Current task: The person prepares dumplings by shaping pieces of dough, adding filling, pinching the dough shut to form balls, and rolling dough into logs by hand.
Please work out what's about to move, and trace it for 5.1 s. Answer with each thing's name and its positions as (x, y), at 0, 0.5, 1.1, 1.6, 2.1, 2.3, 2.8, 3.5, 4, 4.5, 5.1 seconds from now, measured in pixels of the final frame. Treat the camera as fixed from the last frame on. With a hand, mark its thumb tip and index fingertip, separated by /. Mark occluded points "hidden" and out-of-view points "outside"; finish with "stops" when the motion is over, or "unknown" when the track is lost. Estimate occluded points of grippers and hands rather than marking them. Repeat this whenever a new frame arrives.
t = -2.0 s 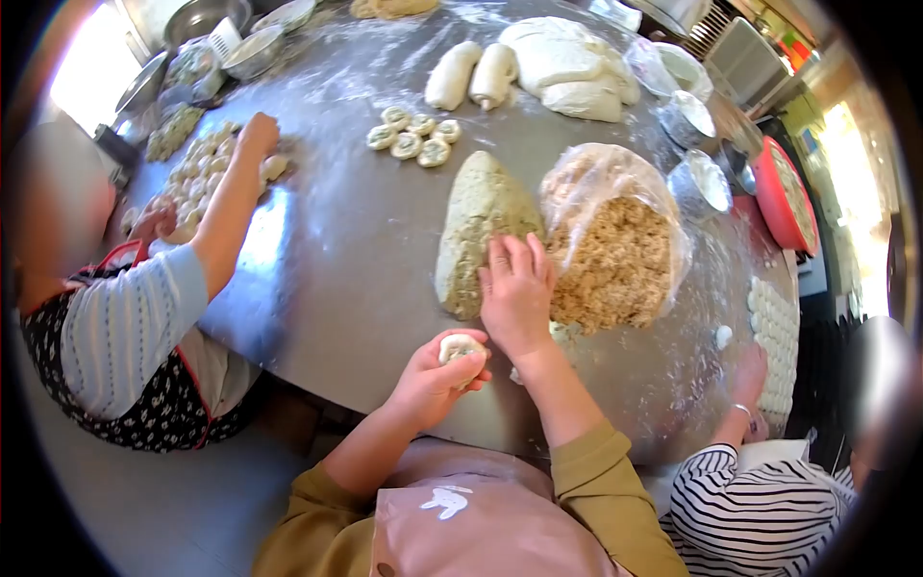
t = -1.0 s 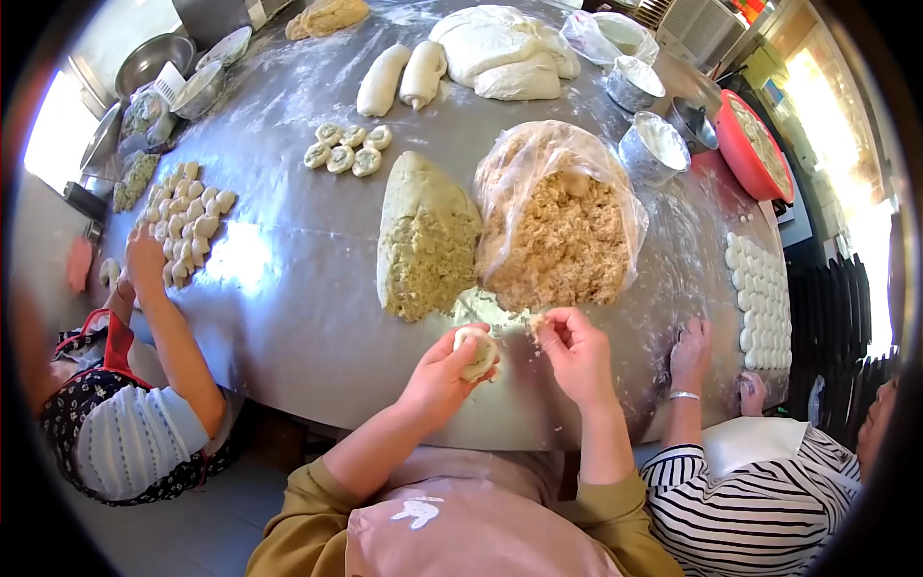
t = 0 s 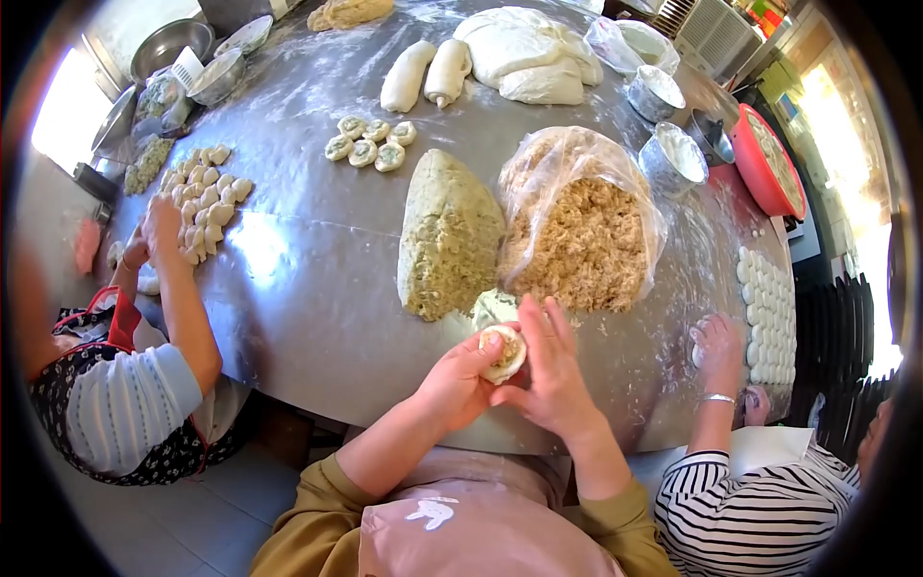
white dough dumpling: (500, 353) (508, 353) (509, 369) (499, 368) (503, 366) (495, 378) (477, 404) (449, 370) (464, 375) (643, 359) (671, 347)
left hand: (498, 336)/(518, 326) (522, 354)/(535, 330) (510, 365)/(529, 342) (517, 439)/(493, 308) (510, 436)/(527, 367) (496, 385)/(502, 365) (490, 412)/(481, 411) (390, 312)/(444, 344) (431, 355)/(481, 352) (413, 344)/(447, 325) (340, 302)/(353, 287)
right hand: (491, 389)/(526, 314) (519, 357)/(514, 341) (522, 380)/(522, 306) (488, 367)/(503, 316) (534, 313)/(558, 280) (480, 373)/(496, 320) (482, 392)/(488, 389) (480, 387)/(495, 345) (458, 384)/(458, 355) (632, 360)/(660, 350) (632, 354)/(648, 345)

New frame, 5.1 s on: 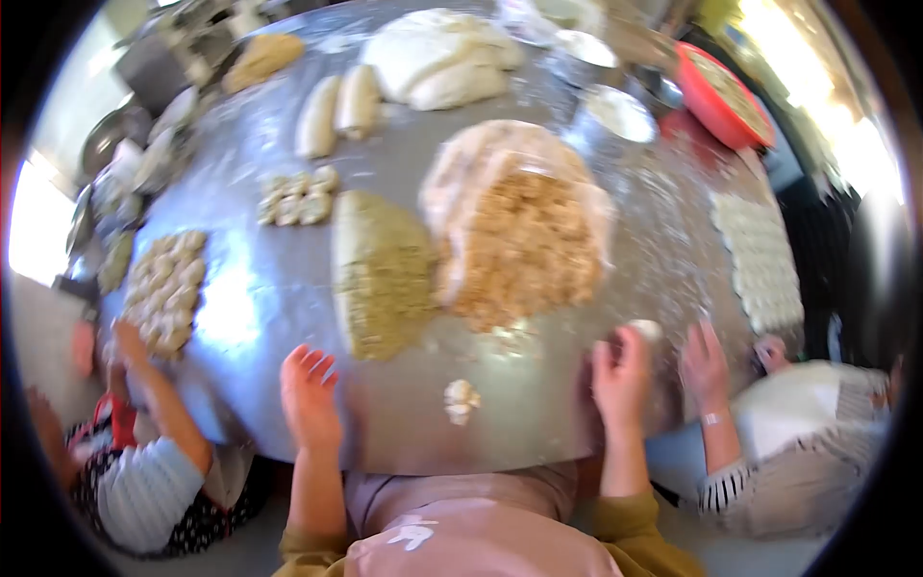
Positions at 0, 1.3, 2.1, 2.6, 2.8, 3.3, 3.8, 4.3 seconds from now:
bunch of filled dough cups: (297, 198) (302, 215) (297, 220) (300, 311) (316, 376) stops
filled dough cup: hidden hidden hidden hidden hidden (263, 357) (272, 401) (312, 406)
left hand: (290, 366)/(302, 347) (309, 193)/(284, 204) (311, 201)/(302, 182) (314, 301)/(307, 290) (312, 340)/(306, 321) (280, 360)/(244, 353) (264, 408)/(277, 373) (307, 405)/(320, 380)
right hand: (602, 348)/(618, 334) (532, 357)/(542, 341) (535, 355)/(542, 341) (534, 356)/(542, 348) (534, 357)/(541, 349) (533, 358)/(541, 351) (405, 365)/(394, 340) (378, 357)/(374, 342)

